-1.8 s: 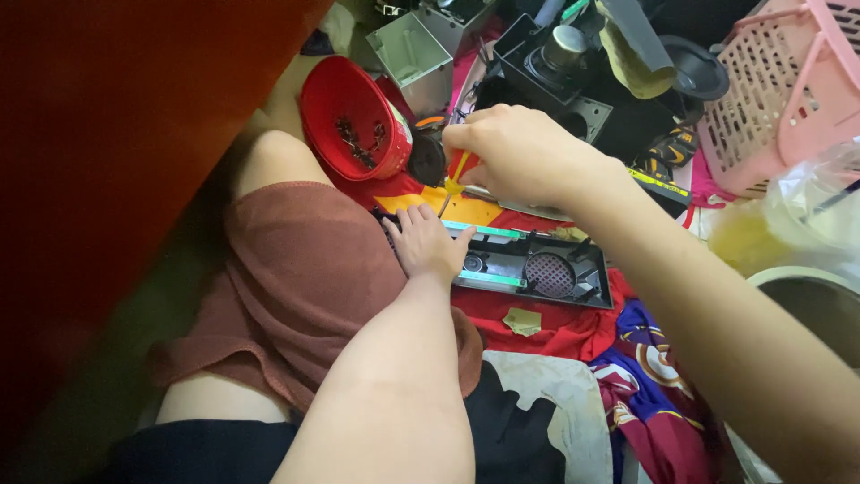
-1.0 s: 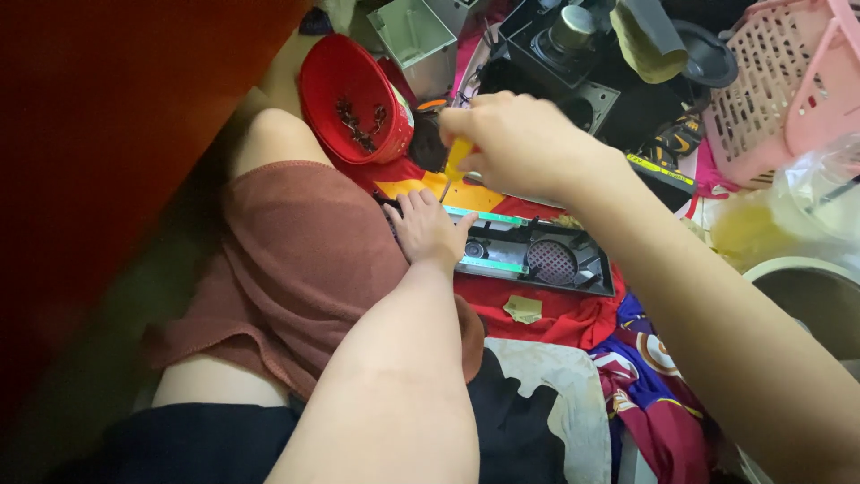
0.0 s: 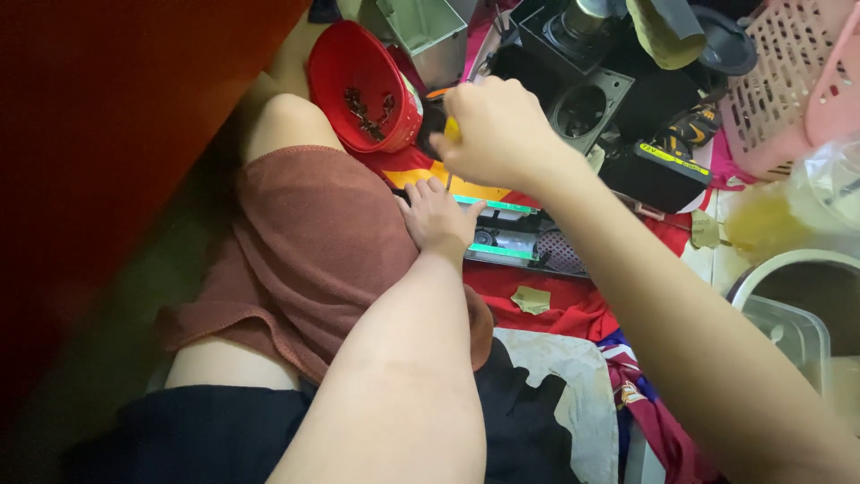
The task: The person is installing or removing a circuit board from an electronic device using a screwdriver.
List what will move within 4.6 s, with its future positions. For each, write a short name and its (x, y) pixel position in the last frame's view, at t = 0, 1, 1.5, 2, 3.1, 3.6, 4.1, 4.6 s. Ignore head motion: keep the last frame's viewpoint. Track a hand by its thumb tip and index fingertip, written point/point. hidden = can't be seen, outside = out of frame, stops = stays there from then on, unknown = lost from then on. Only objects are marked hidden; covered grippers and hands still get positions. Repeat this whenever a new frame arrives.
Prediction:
yellow and red screwdriver: (451, 137) (448, 140) (449, 130) (464, 137) (468, 135) (469, 130) (468, 143) (480, 146)
right hand: (444, 142)/(466, 124) (441, 114)/(441, 91) (448, 130)/(449, 98) (444, 129)/(479, 86) (491, 135)/(473, 110) (472, 121)/(485, 89) (460, 147)/(445, 128) (471, 131)/(469, 123)

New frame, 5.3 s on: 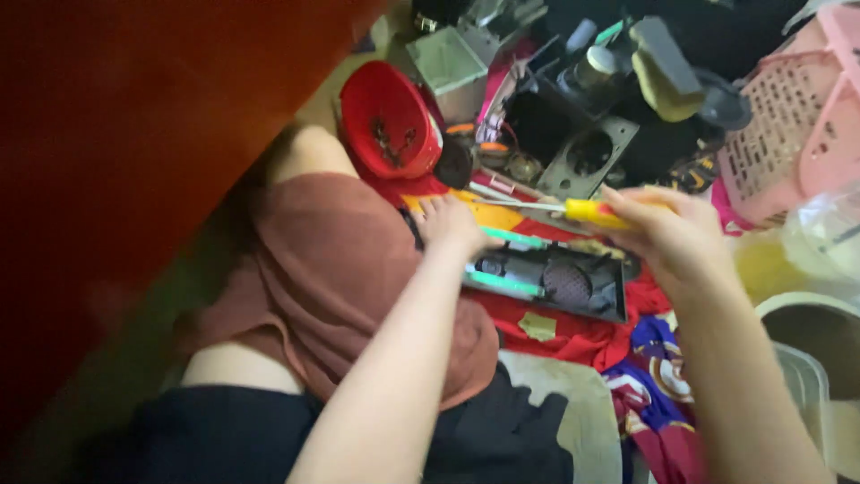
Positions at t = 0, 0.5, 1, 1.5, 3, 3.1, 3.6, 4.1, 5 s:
yellow and red screwdriver: (578, 210) (542, 318) (533, 312) (528, 314) (538, 329) stops
left hand: (500, 241)/(443, 202) (498, 284)/(507, 208) (494, 293)/(507, 234) (485, 283)/(500, 228) (495, 259)/(505, 233) (507, 255)/(508, 231) (527, 261)/(511, 231) (511, 239)/(507, 222) (499, 251)/(505, 223)
right hand: (617, 199)/(613, 204) (555, 308)/(560, 310) (551, 297)/(552, 304) (548, 302)/(547, 308) (568, 274)/(566, 278) (556, 264)/(554, 268) (526, 163)/(527, 157) (539, 235)/(539, 224) (645, 223)/(648, 217)

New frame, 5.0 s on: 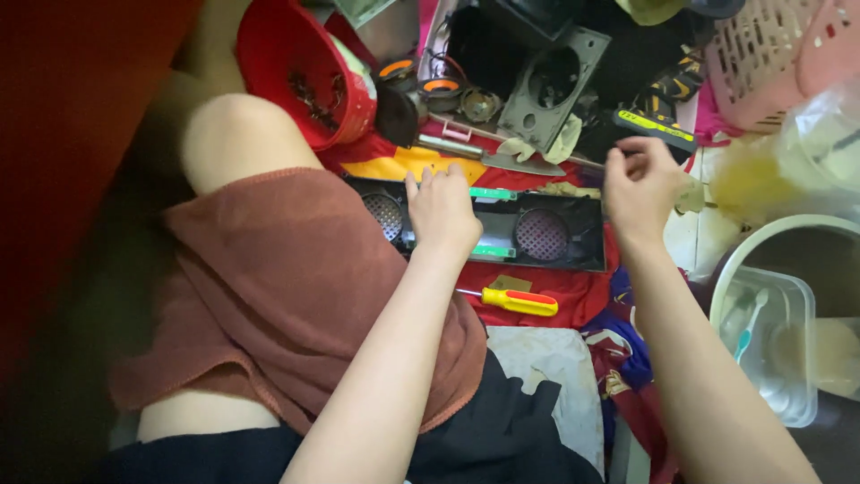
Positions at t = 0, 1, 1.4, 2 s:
gray speaker faceplate with round hole: (552, 89) (552, 89) (544, 98) (604, 144)
left hand: (452, 213)/(456, 179) (462, 205)/(455, 186) (464, 196)/(457, 181) (462, 192)/(455, 176)
right hand: (616, 156)/(619, 148) (577, 142)/(582, 125) (538, 107)/(561, 118) (609, 150)/(614, 173)

